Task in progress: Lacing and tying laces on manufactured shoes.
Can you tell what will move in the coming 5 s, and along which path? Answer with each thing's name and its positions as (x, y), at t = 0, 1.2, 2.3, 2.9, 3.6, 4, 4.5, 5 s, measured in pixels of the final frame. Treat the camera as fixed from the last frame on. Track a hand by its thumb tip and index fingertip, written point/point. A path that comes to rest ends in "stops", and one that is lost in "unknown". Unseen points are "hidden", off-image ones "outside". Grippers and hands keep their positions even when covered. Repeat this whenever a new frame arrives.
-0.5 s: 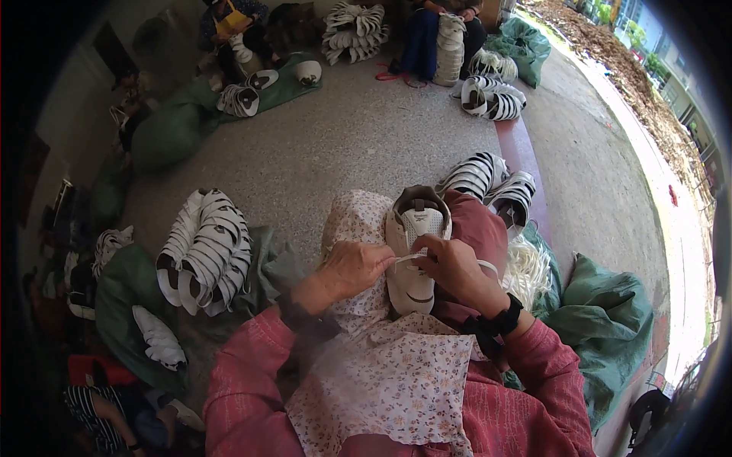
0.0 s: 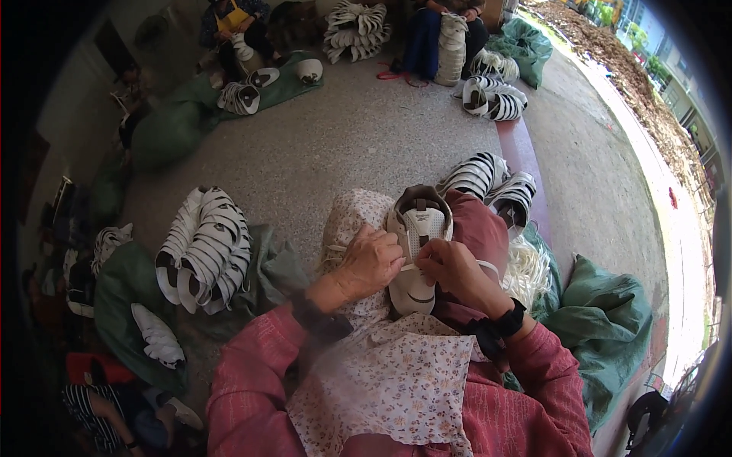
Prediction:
white flat shoelace: (409, 266) (405, 267) (436, 246) (467, 293) (437, 250) (438, 254) (430, 255) (438, 257)
left hand: (402, 262)/(393, 261) (401, 265)/(397, 250) (421, 266)/(419, 253) (454, 269)/(450, 255) (299, 269)/(292, 272) (426, 257)/(428, 248) (411, 249)/(388, 253) (428, 244)/(434, 234)
right hand: (422, 263)/(422, 262) (410, 256)/(408, 253) (630, 180)/(626, 175) (689, 329)/(690, 336) (520, 215)/(515, 213) (453, 254)/(449, 253) (448, 250)/(447, 251) (449, 247)/(445, 227)

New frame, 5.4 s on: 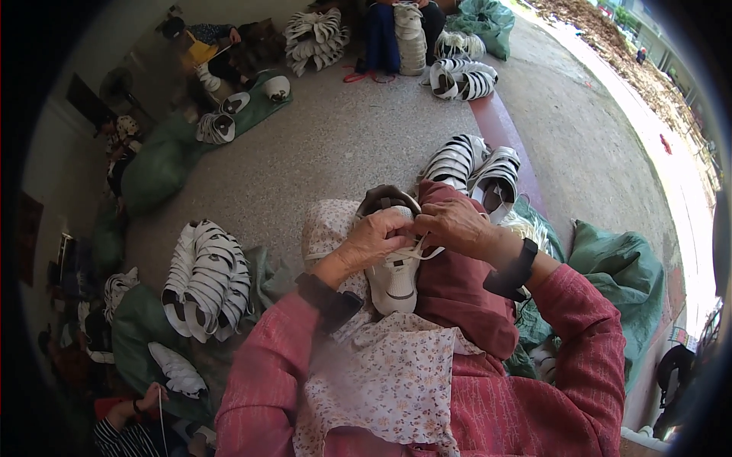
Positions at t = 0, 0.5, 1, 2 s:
white flat shoelace: (412, 254) (371, 236) (378, 253) (383, 243)
left hand: (410, 243)/(411, 232) (184, 205)/(182, 208) (308, 261)/(304, 258) (331, 232)/(328, 236)
right hand: (426, 246)/(419, 230) (419, 240)/(418, 229) (419, 244)/(412, 235) (414, 251)/(408, 245)

